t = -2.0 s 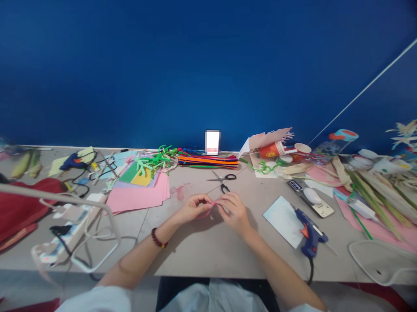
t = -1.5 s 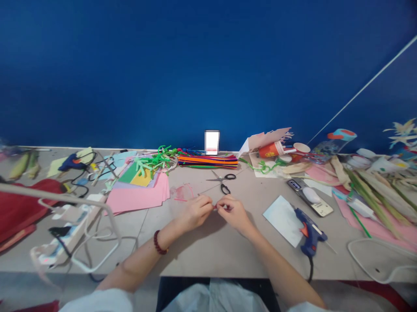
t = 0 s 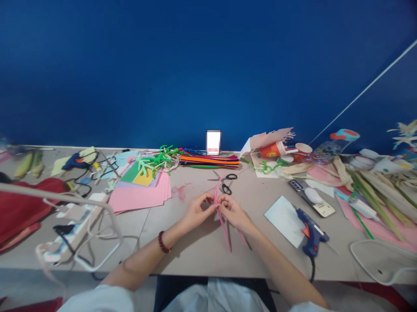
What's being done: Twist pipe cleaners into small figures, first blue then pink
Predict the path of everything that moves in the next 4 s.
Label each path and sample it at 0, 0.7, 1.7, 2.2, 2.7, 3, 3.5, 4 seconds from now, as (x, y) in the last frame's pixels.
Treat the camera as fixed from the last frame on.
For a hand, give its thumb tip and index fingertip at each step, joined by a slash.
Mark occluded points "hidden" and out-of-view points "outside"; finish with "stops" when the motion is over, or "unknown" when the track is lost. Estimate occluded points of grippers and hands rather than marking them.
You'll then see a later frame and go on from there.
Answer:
left hand: (217, 204)/(216, 201) (220, 207)/(220, 204) (220, 206)/(215, 202) (223, 212)/(217, 204) (221, 210)/(217, 204) (224, 213)/(217, 206) (218, 202)/(217, 204) (213, 196)/(210, 201)

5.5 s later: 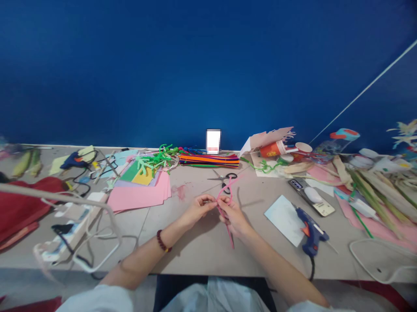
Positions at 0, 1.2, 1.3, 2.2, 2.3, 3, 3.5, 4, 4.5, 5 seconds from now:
left hand: (218, 202)/(216, 203) (216, 201)/(215, 204) (216, 201)/(214, 204) (215, 199)/(215, 202) (216, 199)/(215, 202) (218, 204)/(217, 207) (216, 202)/(217, 204) (219, 203)/(220, 212) (219, 202)/(223, 207) (218, 201)/(220, 207)
right hand: (218, 200)/(219, 203) (220, 198)/(220, 195) (219, 199)/(220, 195) (217, 203)/(215, 201) (217, 203)/(215, 201) (220, 200)/(220, 199) (220, 199)/(221, 199) (223, 198)/(223, 198) stops

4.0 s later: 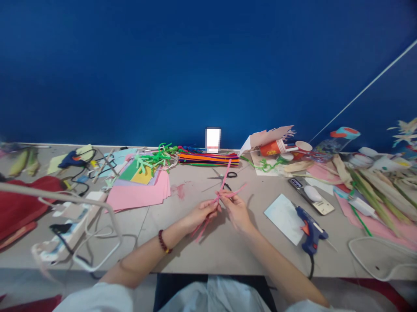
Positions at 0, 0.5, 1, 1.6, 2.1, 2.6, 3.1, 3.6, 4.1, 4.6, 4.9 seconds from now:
twisted pink pipe cleaners: (218, 198) (220, 199) (219, 199) (218, 201) (217, 195) (213, 195) (216, 200) (206, 191) (205, 192) (207, 187) (206, 188)
left hand: (219, 202)/(220, 211) (219, 201)/(223, 206) (218, 200)/(220, 206) (220, 201)/(218, 208) (213, 196)/(215, 201) (208, 201)/(210, 201) (212, 205)/(215, 205) (204, 195)/(207, 196) (204, 192)/(201, 197) (203, 191)/(204, 187) (202, 191)/(204, 189)
right hand: (223, 197)/(223, 197) (222, 197)/(222, 197) (224, 196)/(223, 196) (222, 197)/(222, 198) (224, 192)/(220, 190) (220, 200)/(215, 193) (220, 202)/(217, 205) (211, 190)/(209, 193) (209, 192)/(205, 194) (211, 185)/(209, 186) (209, 187)/(208, 189)

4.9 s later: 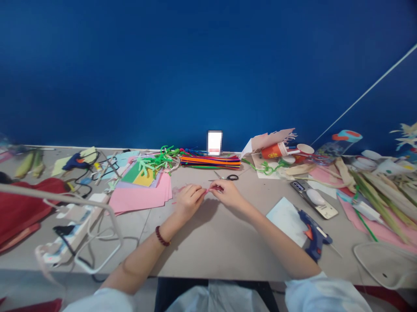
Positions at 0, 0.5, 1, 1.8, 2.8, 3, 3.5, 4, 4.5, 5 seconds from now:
left hand: (204, 194)/(206, 191) (202, 196)/(208, 193) (203, 197)/(206, 195) (202, 197)/(198, 201) (206, 191)/(206, 189) (203, 188)/(204, 190) (202, 188)/(205, 189) (207, 191)/(207, 185) (208, 191)/(203, 190) (207, 191)/(204, 189)
right hand: (211, 190)/(209, 191) (209, 191)/(210, 194) (208, 193)/(211, 194) (208, 196)/(205, 199) (206, 192)/(209, 192) (203, 196)/(208, 194) (204, 193)/(205, 192) (204, 191)/(205, 190) (206, 189)/(206, 189) (203, 194)/(206, 189)

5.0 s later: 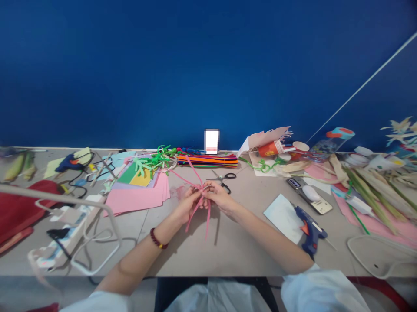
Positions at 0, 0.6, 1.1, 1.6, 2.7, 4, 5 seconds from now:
right hand: (201, 193)/(204, 188) (204, 189)/(208, 190) (206, 186)/(210, 186) (206, 185)/(210, 186) (206, 186)/(209, 186) (204, 191)/(206, 191) (207, 194)/(210, 193)

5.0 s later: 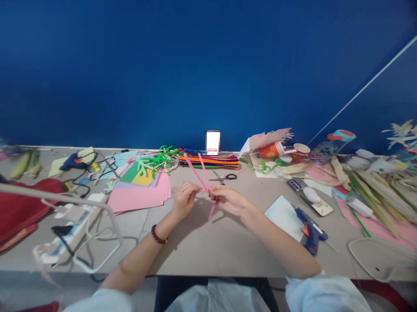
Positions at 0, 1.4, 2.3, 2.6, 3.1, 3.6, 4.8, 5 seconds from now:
twisted pink pipe cleaners: (208, 192) (204, 194) (202, 200) stops
left hand: (198, 190)/(202, 193) (183, 179)/(183, 177) (195, 185)/(194, 182) (204, 197)/(205, 196) (205, 198)/(204, 199) (205, 198)/(204, 201) (202, 193)/(199, 198) (205, 196)/(201, 203)
right hand: (208, 193)/(211, 193) (206, 195)/(204, 196) (205, 210)/(204, 207) (206, 209)/(203, 203) (206, 210)/(202, 202) (206, 210)/(202, 204) (206, 211)/(203, 206) (206, 211)/(204, 210)

